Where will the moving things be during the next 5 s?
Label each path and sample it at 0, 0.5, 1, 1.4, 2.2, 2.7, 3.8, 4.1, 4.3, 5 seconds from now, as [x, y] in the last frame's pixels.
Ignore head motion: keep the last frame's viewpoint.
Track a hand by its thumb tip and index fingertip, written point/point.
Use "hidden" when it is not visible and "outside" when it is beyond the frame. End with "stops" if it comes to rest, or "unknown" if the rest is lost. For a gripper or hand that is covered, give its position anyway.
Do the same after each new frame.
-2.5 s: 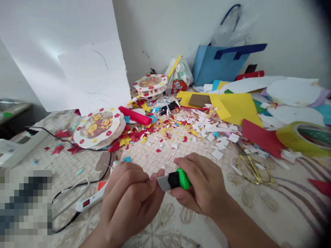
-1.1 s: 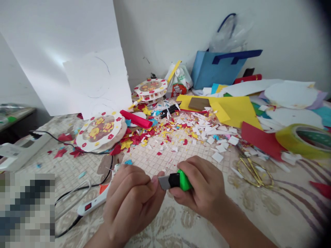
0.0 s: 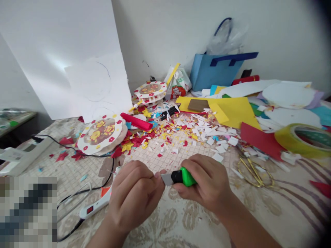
green and black utility knife: [184, 177] [194, 165] [197, 187] [192, 190] outside hidden hidden hidden hidden hidden
left hand: [158, 175]/[156, 192] [162, 176]/[157, 194] [170, 187]/[159, 200] [169, 186]/[158, 198] outside unknown
right hand: [175, 188]/[181, 170] [183, 173]/[189, 161] [181, 192]/[177, 191] [181, 194]/[177, 192] outside/[176, 233] unknown

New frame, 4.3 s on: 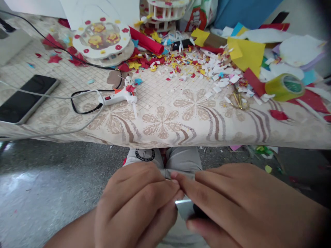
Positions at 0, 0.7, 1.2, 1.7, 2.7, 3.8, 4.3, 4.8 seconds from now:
green and black utility knife: [197, 211] [195, 208] [196, 207] [198, 208] [197, 203] [195, 196] [232, 186] hidden
left hand: [170, 189]/[180, 197] [178, 192]/[184, 200] [177, 192]/[187, 193] [173, 196]/[186, 191] [179, 193]/[191, 188] [177, 189]/[194, 183] [178, 185]/[187, 177] [189, 200]/[182, 212]
right hand: [192, 215]/[176, 184] [192, 213]/[174, 183] [191, 210]/[176, 181] [194, 211]/[182, 185] [193, 207]/[186, 191] [195, 200]/[187, 185] [217, 192]/[205, 175] unknown

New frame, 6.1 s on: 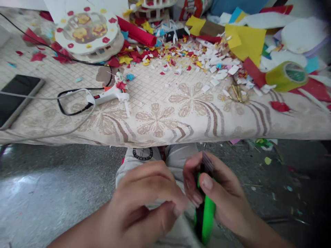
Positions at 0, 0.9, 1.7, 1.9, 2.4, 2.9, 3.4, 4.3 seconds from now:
green and black utility knife: [205, 203] [219, 200] [214, 211] [207, 176] [202, 182] [199, 185] [199, 186] [198, 190]
left hand: [177, 206]/[193, 214] [193, 199]/[200, 207] [201, 239]/outside [203, 239]/outside [196, 241]/outside [196, 243]/outside [196, 246]/outside outside
right hand: [201, 178]/[191, 168] [218, 214]/[196, 188] [193, 243]/[198, 234] [189, 243]/[194, 239] [186, 247]/[189, 241] outside/[192, 243] outside/[190, 244] outside/[188, 246]

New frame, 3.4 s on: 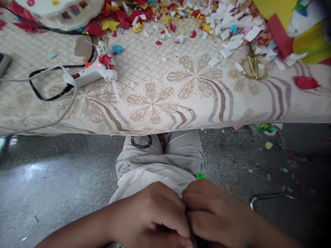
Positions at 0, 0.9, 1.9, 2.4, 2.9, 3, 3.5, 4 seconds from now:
green and black utility knife: [200, 177] [199, 181] [209, 213] [222, 209] [222, 209] [222, 210] [234, 184] [234, 210]
left hand: outside outside [191, 239]/[175, 247] [190, 238]/[176, 246] [190, 239]/outside [190, 238]/outside [187, 245]/outside outside
right hand: outside/[189, 234] outside/[187, 235] outside/[198, 228] outside/[209, 225] outside/[211, 229] outside/[210, 228] outside/[208, 240] outside

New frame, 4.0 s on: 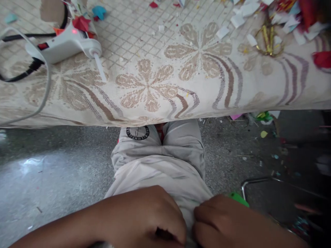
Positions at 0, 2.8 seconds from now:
green and black utility knife: [238, 200] outside
left hand: outside [170, 117]/[183, 124]

